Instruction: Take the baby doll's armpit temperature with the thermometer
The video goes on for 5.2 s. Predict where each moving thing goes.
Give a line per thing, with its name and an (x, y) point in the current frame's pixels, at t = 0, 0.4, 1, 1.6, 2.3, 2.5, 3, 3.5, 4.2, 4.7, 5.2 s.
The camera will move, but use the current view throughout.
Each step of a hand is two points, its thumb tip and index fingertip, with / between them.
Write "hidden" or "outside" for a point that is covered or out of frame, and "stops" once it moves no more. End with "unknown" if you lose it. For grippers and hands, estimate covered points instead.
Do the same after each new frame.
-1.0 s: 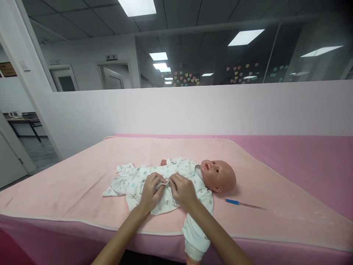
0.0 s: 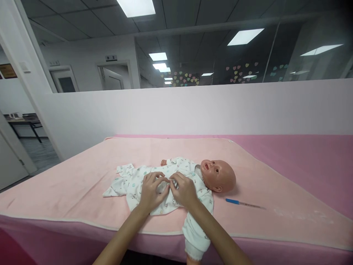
thermometer with blue tip: (245, 204) (245, 204) (252, 196) (248, 195) (244, 205) (249, 202) (289, 174) hidden hidden hidden outside
left hand: (167, 185)/(169, 183) (163, 180)/(161, 183) (159, 176)/(158, 180) (159, 177)/(159, 180) (161, 178)/(160, 181) (161, 178)/(160, 181) (161, 179)/(160, 181) stops
right hand: (173, 180)/(170, 181) (240, 202)/(237, 192) (263, 191)/(261, 192) (250, 186)/(250, 189) (237, 197)/(243, 207) (240, 190)/(249, 203) (261, 171)/(259, 181) (230, 184)/(226, 192) (243, 186)/(228, 196) (239, 189)/(226, 195) (225, 238)/(225, 261)

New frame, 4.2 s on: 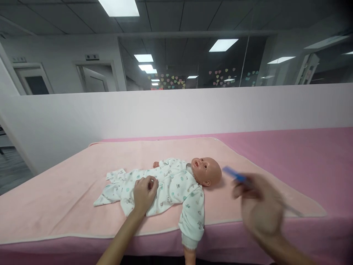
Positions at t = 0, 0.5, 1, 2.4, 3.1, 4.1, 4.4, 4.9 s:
thermometer with blue tip: (259, 189) (252, 183) (244, 231) (230, 182) (305, 173) (226, 189) (222, 190) (227, 209)
right hand: (227, 178)/(216, 188) (224, 181)/(215, 188) (215, 223)/(217, 243) (223, 169)/(217, 180) (261, 162)/(245, 167) (236, 161)/(240, 167) (233, 163)/(231, 168) (226, 182)/(222, 210)

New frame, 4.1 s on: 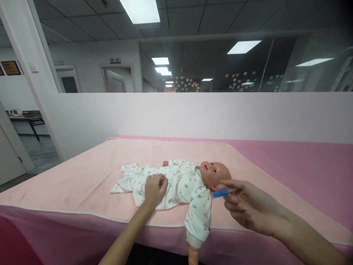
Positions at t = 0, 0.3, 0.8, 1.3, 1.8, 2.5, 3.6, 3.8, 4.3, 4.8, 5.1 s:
thermometer with blue tip: (234, 190) (231, 192) (233, 207) outside (257, 182) (286, 178) (243, 196) (240, 197) (237, 202) stops
left hand: (166, 180)/(165, 184) (165, 180)/(165, 184) (166, 180)/(165, 184) (166, 180)/(165, 184) (166, 180)/(165, 184) (165, 180)/(165, 184) (163, 174)/(164, 178) (177, 164)/(178, 168) (193, 177)/(194, 176) (189, 175)/(190, 180) (188, 173)/(186, 181)
right hand: (247, 167)/(251, 173) (244, 168)/(242, 173) (236, 184)/(229, 209) (263, 160)/(269, 181) (247, 173)/(245, 182) (243, 171)/(229, 183) (221, 201)/(225, 215) (242, 202)/(237, 203) (200, 176)/(192, 168) (194, 179)/(189, 170) (195, 176)/(191, 167)

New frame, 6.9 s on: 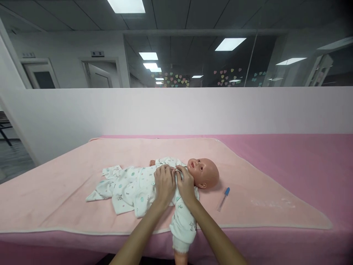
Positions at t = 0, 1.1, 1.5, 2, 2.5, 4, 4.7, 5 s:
left hand: (173, 170)/(174, 171) (174, 172)/(174, 171) (174, 172)/(174, 171) (168, 175)/(171, 171) (164, 180)/(166, 177) stops
right hand: (179, 171)/(175, 168) (181, 173)/(177, 166) (181, 172)/(177, 165) (183, 171)/(178, 168) (179, 176)/(170, 172) (168, 178)/(163, 173) (168, 177)/(165, 179) (168, 177)/(165, 179)

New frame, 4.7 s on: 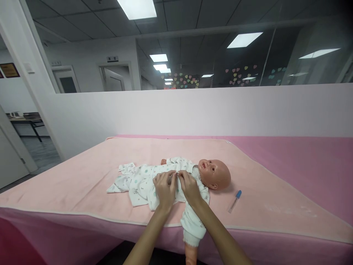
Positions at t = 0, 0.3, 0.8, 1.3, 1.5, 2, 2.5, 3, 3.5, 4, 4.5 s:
left hand: (175, 175)/(177, 174) (176, 176)/(177, 174) (176, 177)/(178, 178) (176, 176)/(176, 176) (173, 178)/(171, 177) (163, 181)/(166, 182) (163, 179)/(166, 179) (164, 179)/(167, 179) (165, 180)/(168, 181) (160, 173)/(167, 169) (188, 173)/(188, 174)
right hand: (180, 175)/(177, 177) (180, 175)/(177, 177) (181, 174)/(178, 177) (181, 174)/(178, 173) (182, 174)/(178, 171) (173, 180)/(167, 178) (168, 181)/(164, 180) (168, 180)/(165, 181) (169, 180)/(166, 180) (220, 188)/(218, 183) (236, 206)/(236, 208)

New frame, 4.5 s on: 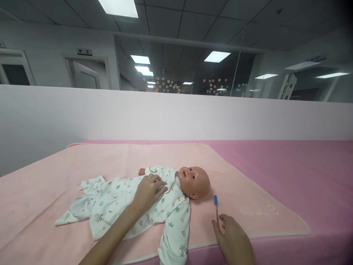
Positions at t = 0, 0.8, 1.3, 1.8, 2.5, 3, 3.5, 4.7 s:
thermometer with blue tip: (217, 211) (166, 170) (167, 161) hidden hidden hidden hidden hidden
doll's white patterned onesie: (142, 202) (140, 196) (139, 197) (147, 204) (144, 199) stops
left hand: (167, 188)/(167, 188) (159, 156)/(154, 158) (162, 163)/(160, 160) (129, 187)/(139, 191) (155, 166)/(153, 173) (153, 170)/(152, 175) (153, 170)/(151, 178) (154, 169)/(150, 174)
right hand: (217, 219)/(217, 220) (183, 176)/(175, 176) (165, 165)/(167, 164) (176, 175)/(176, 181) (194, 164)/(190, 166) (200, 164)/(188, 171) (200, 160)/(193, 163) (196, 163)/(192, 163)

